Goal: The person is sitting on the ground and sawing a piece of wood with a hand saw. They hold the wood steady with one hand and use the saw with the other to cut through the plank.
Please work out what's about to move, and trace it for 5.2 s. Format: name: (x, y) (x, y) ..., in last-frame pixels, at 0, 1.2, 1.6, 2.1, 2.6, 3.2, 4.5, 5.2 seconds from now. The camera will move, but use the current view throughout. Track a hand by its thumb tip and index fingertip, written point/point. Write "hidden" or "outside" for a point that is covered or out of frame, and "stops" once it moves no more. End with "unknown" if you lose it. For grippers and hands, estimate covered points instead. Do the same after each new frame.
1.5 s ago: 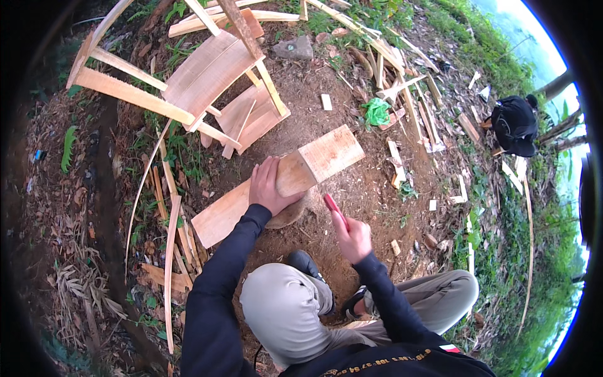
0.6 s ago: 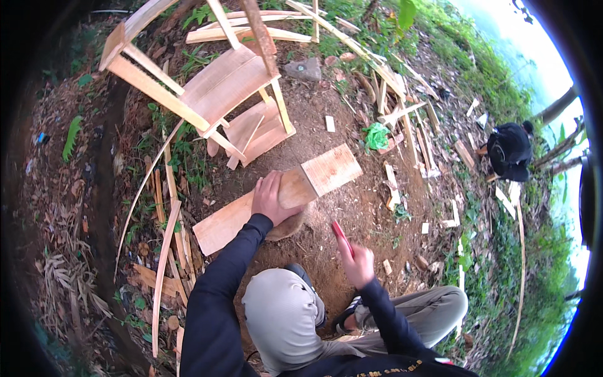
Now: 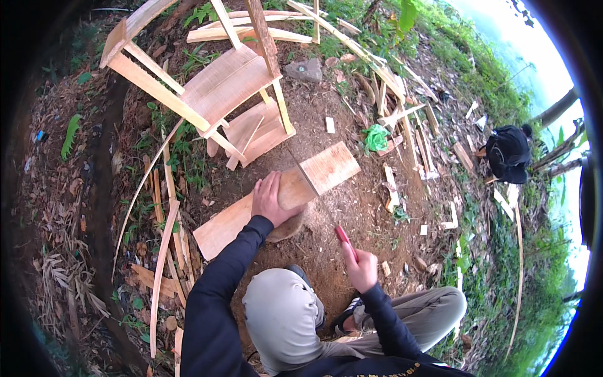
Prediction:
hand saw with red handle: (338, 229) (346, 229) (338, 247) (335, 244) (333, 234) (324, 226) (323, 212) (323, 206)
left hand: (300, 207)/(280, 173) (302, 205)/(280, 171) (302, 210)/(287, 173) (264, 153)/(255, 153) (307, 208)/(286, 172) (309, 215)/(294, 176) (300, 200)/(296, 178) (313, 207)/(290, 182)
right hand: (344, 246)/(349, 262) (353, 249)/(358, 263) (335, 277)/(340, 282) (336, 276)/(342, 285) (336, 265)/(338, 270) (313, 263)/(323, 271) (316, 251)/(323, 258) (323, 241)/(330, 250)

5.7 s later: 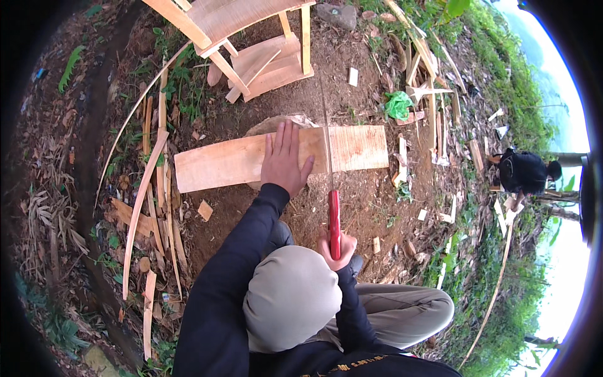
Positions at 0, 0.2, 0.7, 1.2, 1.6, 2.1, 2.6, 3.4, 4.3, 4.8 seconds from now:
hand saw with red handle: (334, 191) (335, 163) (335, 205) (330, 172) (330, 175) (329, 205) (332, 204) (324, 199) (323, 190) (331, 182)
left hand: (311, 154)/(293, 123) (311, 157)/(293, 126) (306, 155)/(289, 123) (309, 156)/(292, 125) (299, 152)/(294, 126) (296, 154)/(288, 128) (298, 151)/(291, 124) (294, 150)/(286, 124) (299, 159)/(296, 130) (301, 151)/(295, 126)
right hand: (322, 230)/(324, 238) (327, 206)/(330, 214) (326, 244)/(327, 251) (322, 218)/(325, 225) (322, 225)/(325, 233) (323, 245)/(325, 252) (323, 246)/(330, 256) (316, 248)/(324, 252) (308, 236)/(314, 244) (319, 228)/(323, 236)

